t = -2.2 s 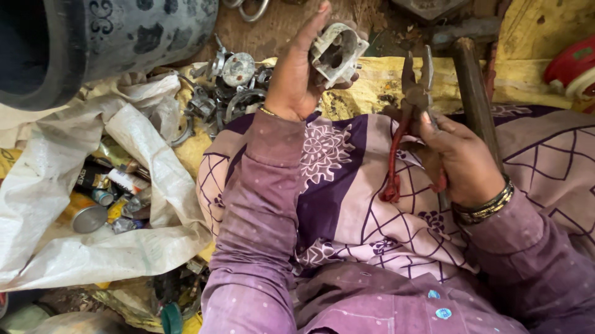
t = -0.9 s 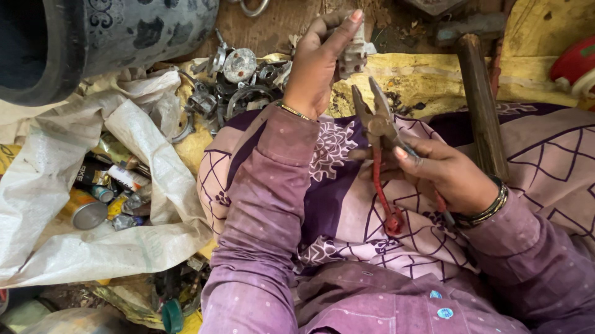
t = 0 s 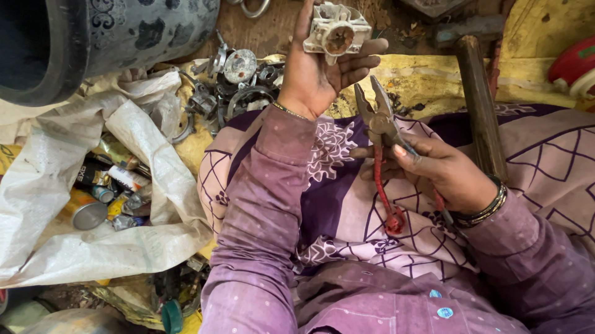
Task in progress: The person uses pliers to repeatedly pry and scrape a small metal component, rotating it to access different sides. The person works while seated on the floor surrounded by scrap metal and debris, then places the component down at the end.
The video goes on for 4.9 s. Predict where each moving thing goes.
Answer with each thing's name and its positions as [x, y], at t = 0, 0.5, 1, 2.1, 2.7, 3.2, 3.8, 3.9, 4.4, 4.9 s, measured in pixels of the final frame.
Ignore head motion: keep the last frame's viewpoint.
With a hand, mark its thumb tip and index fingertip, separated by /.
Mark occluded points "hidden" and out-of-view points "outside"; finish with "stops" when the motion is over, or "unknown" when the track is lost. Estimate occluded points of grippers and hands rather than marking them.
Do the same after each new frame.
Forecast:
small whitish metal housing: [337, 32] [339, 33] [338, 33] [369, 51] [367, 43] [372, 37] [390, 48] [384, 51] [379, 51] [381, 36]
red-handled pliers: [386, 141] [386, 139] [386, 140] [388, 124] [418, 130] [450, 142] [409, 127] [401, 120] [408, 126] [409, 116]
left hand: [302, 10]/[366, 25] [305, 10]/[365, 29] [304, 11]/[365, 29] [339, 32]/[386, 43] [339, 23]/[394, 36] [342, 17]/[399, 31] [359, 23]/[407, 37] [362, 25]/[408, 40] [351, 24]/[407, 37] [353, 36]/[378, 15]
right hand: [403, 154]/[383, 145] [401, 150]/[379, 142] [403, 152]/[382, 143] [388, 137]/[379, 133] [409, 157]/[397, 136] [440, 141]/[425, 129] [402, 135]/[394, 127] [394, 131]/[387, 133] [396, 142]/[385, 140] [394, 131]/[387, 128]

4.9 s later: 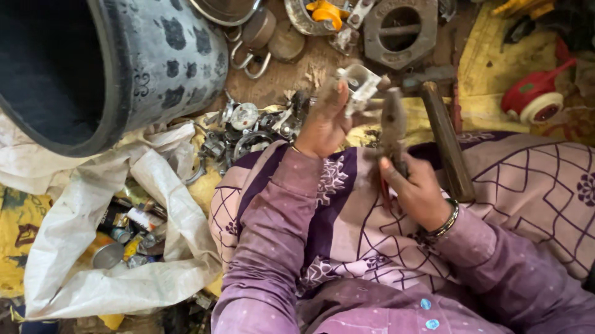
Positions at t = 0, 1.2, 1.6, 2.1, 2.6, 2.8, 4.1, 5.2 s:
small whitish metal housing: [360, 85] [348, 109] [350, 111] [351, 111] [358, 111] [357, 111] [341, 100] [361, 112]
red-handled pliers: [393, 148] [373, 175] [375, 173] [377, 174] [379, 174] [379, 175] [379, 170] [381, 175]
left hand: [336, 87]/[356, 70] [345, 88]/[360, 82] [348, 91]/[362, 86] [349, 91]/[363, 86] [355, 92]/[367, 85] [355, 91]/[367, 84] [337, 81]/[348, 73] [358, 92]/[370, 84]
right hand: [381, 163]/[376, 160] [385, 187]/[365, 195] [386, 182]/[376, 200] [387, 181]/[377, 195] [392, 180]/[379, 197] [388, 183]/[380, 199] [388, 182]/[377, 174] [396, 181]/[378, 193]

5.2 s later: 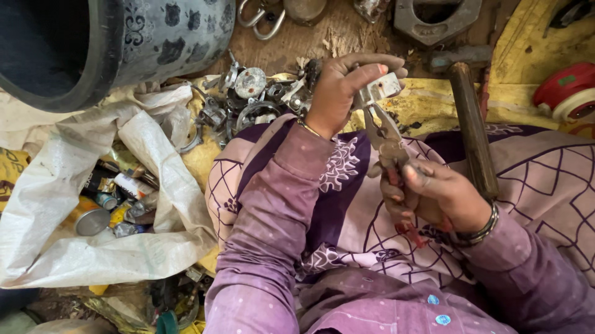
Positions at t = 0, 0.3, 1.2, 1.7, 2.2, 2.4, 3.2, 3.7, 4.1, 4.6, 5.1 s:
small whitish metal housing: [378, 90] [375, 92] [379, 73] [394, 76] [402, 75] [406, 74] [409, 99] [387, 65] [399, 73] [405, 74] [402, 108]
red-handled pliers: [393, 161] [394, 159] [396, 146] [402, 147] [415, 144] [418, 144] [434, 129] [421, 131] [418, 136] [425, 136] [429, 132]
left hand: [379, 67]/[393, 60] [378, 67]/[391, 60] [369, 54]/[379, 43] [387, 69]/[391, 45] [404, 78]/[407, 47] [412, 75]/[404, 43] [416, 92]/[413, 68] [394, 85]/[395, 39] [408, 102]/[414, 49] [415, 99]/[420, 46] [408, 93]/[400, 85]
right hand: [409, 169]/[387, 180] [394, 176]/[388, 182] [404, 160]/[390, 146] [414, 153]/[386, 149] [418, 151]/[410, 161] [413, 151]/[409, 161] [418, 137]/[421, 142] [420, 143]/[410, 134] [414, 142]/[402, 136] [417, 142]/[417, 157] [412, 141]/[425, 141]

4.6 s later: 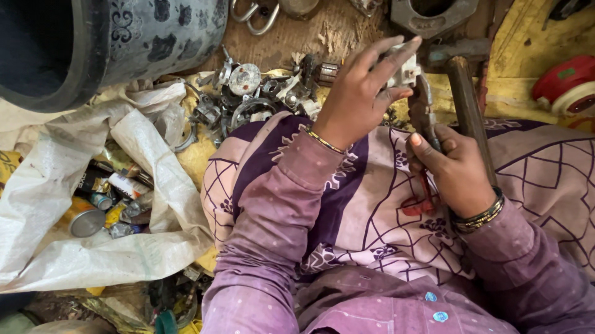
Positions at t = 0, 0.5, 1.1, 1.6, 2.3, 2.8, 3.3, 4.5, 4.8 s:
small whitish metal housing: [403, 69] [399, 103] [383, 62] [395, 72] [394, 90] [364, 65] [346, 75] [353, 91] [354, 92]
red-handled pliers: [423, 132] [426, 127] [420, 124] [411, 133] [430, 124] [413, 128] [393, 150] [385, 159] [386, 159]
left hand: [412, 94]/[417, 40] [406, 88]/[397, 80] [393, 93]/[388, 36] [385, 90]/[400, 37] [395, 88]/[388, 62] [351, 46]/[374, 33] [354, 57]/[363, 44] [366, 62]/[371, 77] [365, 63]/[371, 76]
right hand: [414, 138]/[415, 153] [409, 137]/[423, 136] [417, 134]/[404, 128] [407, 138]/[394, 133] [414, 132]/[430, 114] [423, 142]/[403, 142] [400, 163]/[396, 166] [397, 165]/[377, 175] [403, 168]/[377, 166]

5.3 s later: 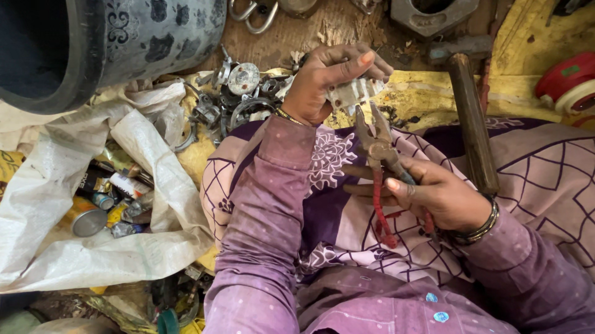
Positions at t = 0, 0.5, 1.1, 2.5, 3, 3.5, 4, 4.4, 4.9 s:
small whitish metal housing: [355, 92] [357, 93] [373, 96] [358, 91] [361, 95] [360, 97] [362, 97] stops
left hand: [366, 61]/[373, 75] [368, 64]/[375, 77] [387, 70]/[386, 77] [371, 62]/[378, 73] [375, 72]/[380, 76] [376, 74]/[378, 77] [375, 71]/[381, 76] [379, 73]/[384, 79] [381, 72]/[385, 79]
right hand: [390, 182]/[375, 174] [392, 176]/[380, 179] [385, 162]/[371, 153] [402, 172]/[381, 172] [407, 162]/[371, 178] [389, 166]/[373, 167] [397, 164]/[379, 175] [403, 162]/[378, 184] [399, 165]/[378, 180]

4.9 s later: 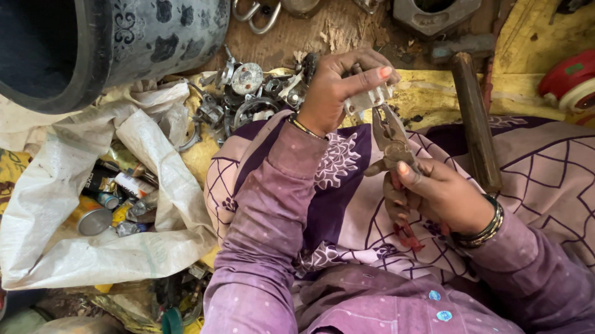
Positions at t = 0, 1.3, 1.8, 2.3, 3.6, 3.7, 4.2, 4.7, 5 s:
small whitish metal housing: [368, 96] [346, 74] [345, 90] [349, 95] [360, 97] [360, 97] [360, 93] [374, 83] [377, 80]
red-handled pliers: [398, 160] [418, 129] [382, 159] [378, 161] [387, 156] [387, 156] [384, 157] [393, 164] [391, 162]
left hand: [384, 72]/[388, 79] [335, 45]/[352, 46] [363, 67]/[359, 68] [368, 71]/[366, 82] [384, 74]/[377, 85] [385, 74]/[376, 84] [380, 76]/[370, 59] [379, 103]/[394, 58] [387, 98]/[398, 55]
right hand: [402, 164]/[381, 179] [419, 138]/[405, 150] [384, 166]/[369, 174] [382, 170]/[371, 184] [387, 157]/[385, 178] [385, 158]/[386, 178] [380, 163]/[384, 179] [401, 164]/[389, 184] [391, 166]/[395, 184]

